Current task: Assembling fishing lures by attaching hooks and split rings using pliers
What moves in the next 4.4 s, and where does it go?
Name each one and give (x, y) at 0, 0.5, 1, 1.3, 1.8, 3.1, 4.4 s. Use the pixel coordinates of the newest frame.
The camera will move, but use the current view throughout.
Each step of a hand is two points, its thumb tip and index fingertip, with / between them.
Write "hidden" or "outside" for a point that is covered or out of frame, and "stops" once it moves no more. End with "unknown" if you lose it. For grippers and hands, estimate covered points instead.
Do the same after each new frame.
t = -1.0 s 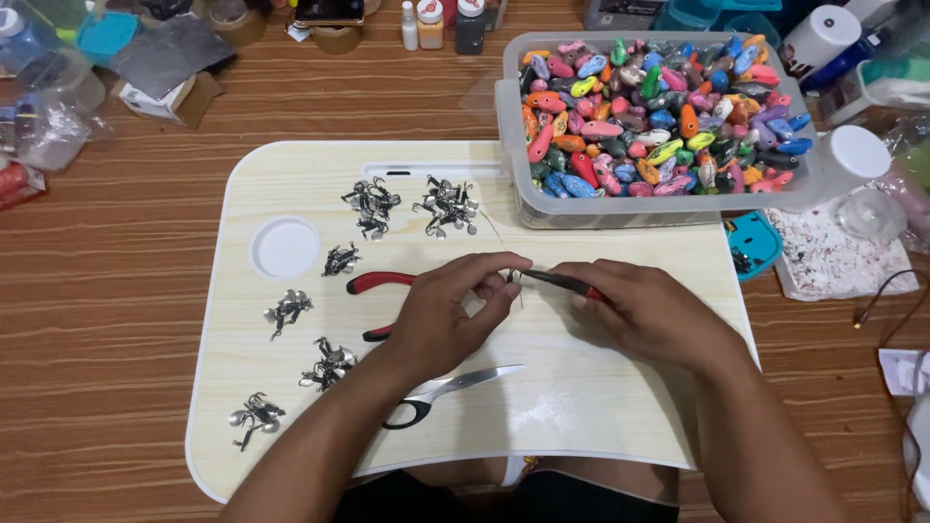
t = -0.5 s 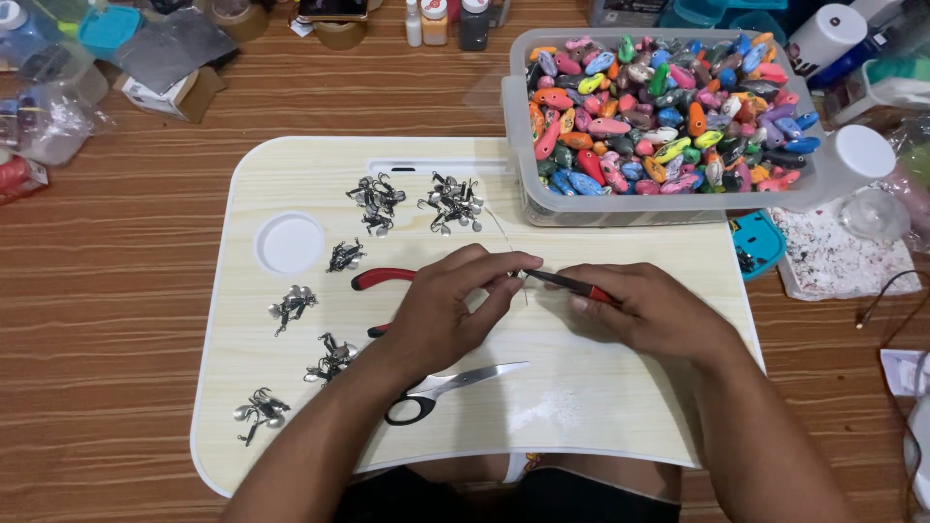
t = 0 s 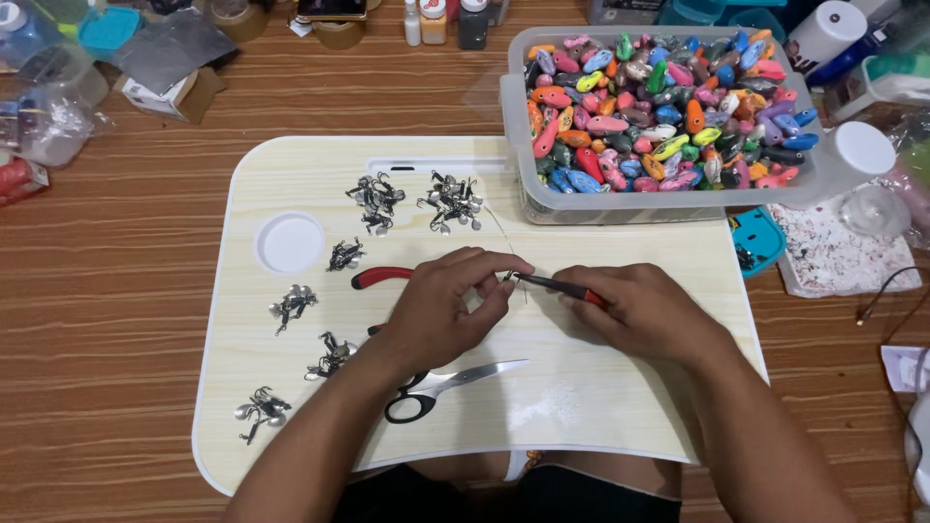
red-handled needle-nose pliers: (570, 289) (553, 286) stops
small metal hook with split ring and blade: (509, 278) (491, 267) hidden hidden hidden hidden hidden
left hand: (506, 291)/(528, 271) (487, 279)/(511, 261) (365, 214)/(373, 196) (336, 212)/(328, 184) (307, 243)/(306, 251) (308, 238)/(311, 246) (310, 254)/(306, 263)

